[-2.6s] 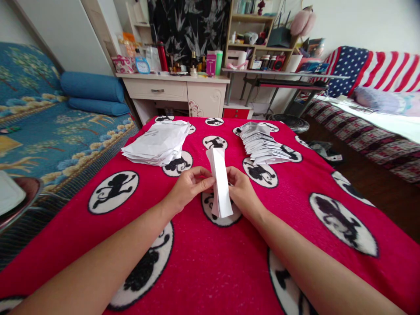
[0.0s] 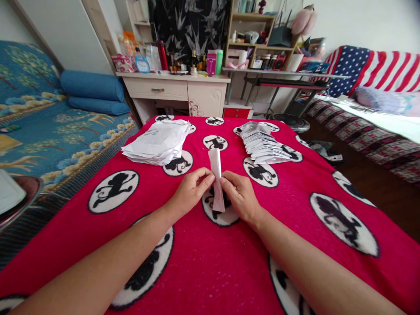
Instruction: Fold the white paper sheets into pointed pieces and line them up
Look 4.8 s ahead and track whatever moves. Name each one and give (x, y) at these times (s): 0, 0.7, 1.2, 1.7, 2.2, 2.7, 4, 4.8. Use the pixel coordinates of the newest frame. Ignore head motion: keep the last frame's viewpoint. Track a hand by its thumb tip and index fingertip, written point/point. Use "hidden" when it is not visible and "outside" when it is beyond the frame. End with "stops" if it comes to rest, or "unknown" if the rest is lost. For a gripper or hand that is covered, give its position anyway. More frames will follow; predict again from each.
folded white paper: (217, 179) (217, 177) (212, 179) (218, 180) (222, 183) (214, 175) (214, 194) (218, 191)
left hand: (216, 177)/(215, 182) (219, 180)/(214, 185) (212, 181)/(210, 176) (206, 177)/(205, 159) (215, 192)/(220, 191) (212, 178)/(209, 179) (213, 175)/(213, 180) (221, 197)/(218, 181)
right hand: (220, 179)/(224, 191) (218, 182)/(222, 190) (216, 182)/(220, 190) (227, 178)/(231, 181) (226, 179)/(230, 181) (228, 167)/(225, 169) (218, 179)/(217, 184) (221, 177)/(219, 181)

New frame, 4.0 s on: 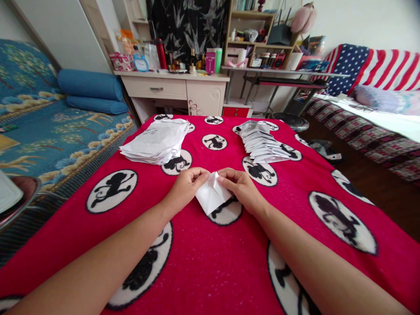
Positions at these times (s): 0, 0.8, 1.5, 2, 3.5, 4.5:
folded white paper: (213, 193) (217, 190) (216, 190) (215, 194) (212, 173) (216, 179)
left hand: (212, 174)/(212, 180) (220, 196)/(217, 180) (210, 182)/(214, 182) (211, 182)/(216, 186) (206, 174)/(205, 170) (206, 169)/(209, 169)
right hand: (217, 178)/(216, 183) (220, 176)/(218, 180) (218, 174)/(219, 180) (214, 181)/(222, 185) (231, 163)/(217, 172) (224, 174)/(225, 168)

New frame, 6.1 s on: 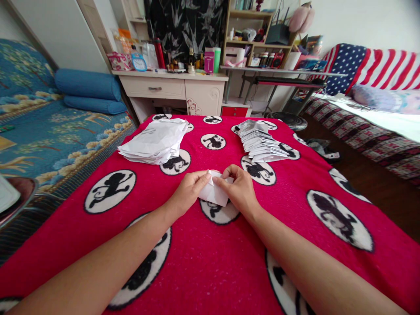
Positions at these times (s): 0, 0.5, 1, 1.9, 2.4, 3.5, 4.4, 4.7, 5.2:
left hand: (212, 174)/(216, 182) (209, 179)/(216, 177) (215, 178)/(213, 179) (207, 186)/(208, 180) (202, 186)/(207, 188) (196, 190)/(198, 190) (209, 204)/(200, 193) (208, 207)/(200, 195) (209, 206)/(205, 191)
right hand: (215, 177)/(223, 180) (220, 173)/(222, 172) (215, 177)/(217, 178) (220, 185)/(217, 182) (225, 189)/(216, 189) (213, 196)/(212, 187) (213, 191)/(217, 178) (218, 190)/(216, 179) (218, 194)/(216, 179)

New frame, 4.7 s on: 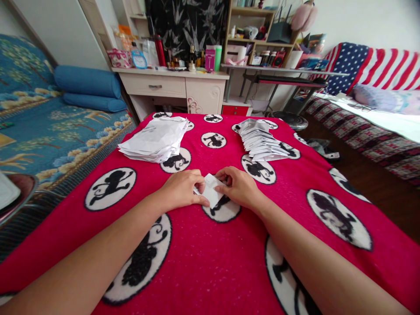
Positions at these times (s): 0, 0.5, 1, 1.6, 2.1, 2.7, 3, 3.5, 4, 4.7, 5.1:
folded white paper: (211, 190) (212, 189) (212, 185) (214, 180) (212, 169) (213, 192) (215, 196) (216, 199) (216, 201) (208, 184) (209, 173)
left hand: (208, 205)/(200, 193) (209, 205)/(206, 189) (217, 208)/(212, 202) (211, 192)/(213, 191) (212, 172)/(203, 166) (212, 191)/(212, 184) (211, 192)/(210, 190) (203, 195)/(209, 196) (211, 203)/(201, 202) (207, 173)/(203, 182) (212, 174)/(207, 186)
right hand: (218, 189)/(217, 178) (218, 193)/(217, 178) (217, 186)/(224, 187) (219, 172)/(223, 184) (219, 171)/(222, 163) (218, 186)/(213, 181) (225, 188)/(218, 189) (229, 191)/(224, 194) (222, 195)/(220, 190) (212, 186)/(214, 187) (210, 181)/(215, 186)

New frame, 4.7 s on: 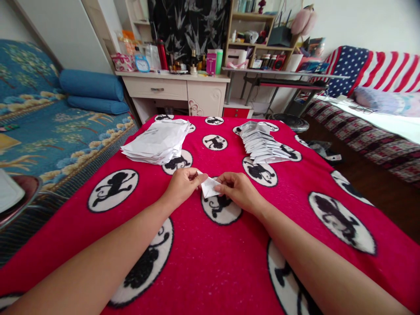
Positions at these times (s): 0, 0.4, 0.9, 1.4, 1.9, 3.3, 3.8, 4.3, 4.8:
folded white paper: (209, 186) (211, 175) (214, 175) (215, 177) (215, 183) (215, 188) (219, 181) (208, 184) (214, 176)
left hand: (208, 175)/(204, 184) (213, 176)/(209, 188) (213, 178)/(204, 191) (216, 179)/(212, 187) (215, 179)/(210, 187) (211, 184)/(212, 170) (219, 193)/(218, 189) (218, 182)/(210, 173) (218, 183)/(215, 178)
right hand: (214, 188)/(216, 189) (212, 183)/(216, 188) (214, 182)/(219, 188) (212, 187)/(219, 190) (215, 183)/(215, 190) (222, 183)/(221, 175) (220, 178)/(224, 182) (212, 182)/(215, 183) (223, 171)/(224, 179)

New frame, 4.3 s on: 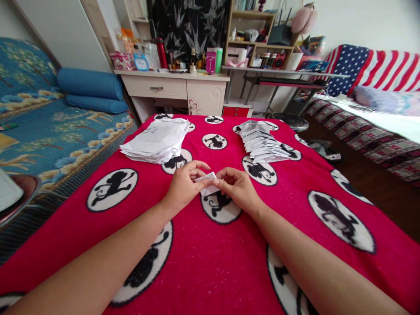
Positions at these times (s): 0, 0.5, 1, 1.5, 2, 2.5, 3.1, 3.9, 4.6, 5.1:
folded white paper: (208, 183) (213, 175) (212, 170) (213, 183) (210, 184) (214, 179) (211, 173) (211, 173) (215, 179) (213, 186)
left hand: (217, 181)/(209, 172) (218, 182)/(214, 177) (216, 178)/(213, 178) (211, 175)/(204, 189) (211, 173)/(207, 180) (210, 176)/(214, 175) (208, 178)/(211, 177) (200, 178)/(204, 178) (211, 180)/(206, 179) (211, 183)/(210, 185)
right hand: (211, 180)/(215, 182) (223, 170)/(224, 178) (212, 180)/(216, 188) (213, 178)/(217, 185) (214, 179)/(213, 184) (217, 178)/(212, 174) (220, 182)/(213, 180) (229, 176)/(222, 174) (218, 183)/(217, 171) (214, 182)/(214, 186)

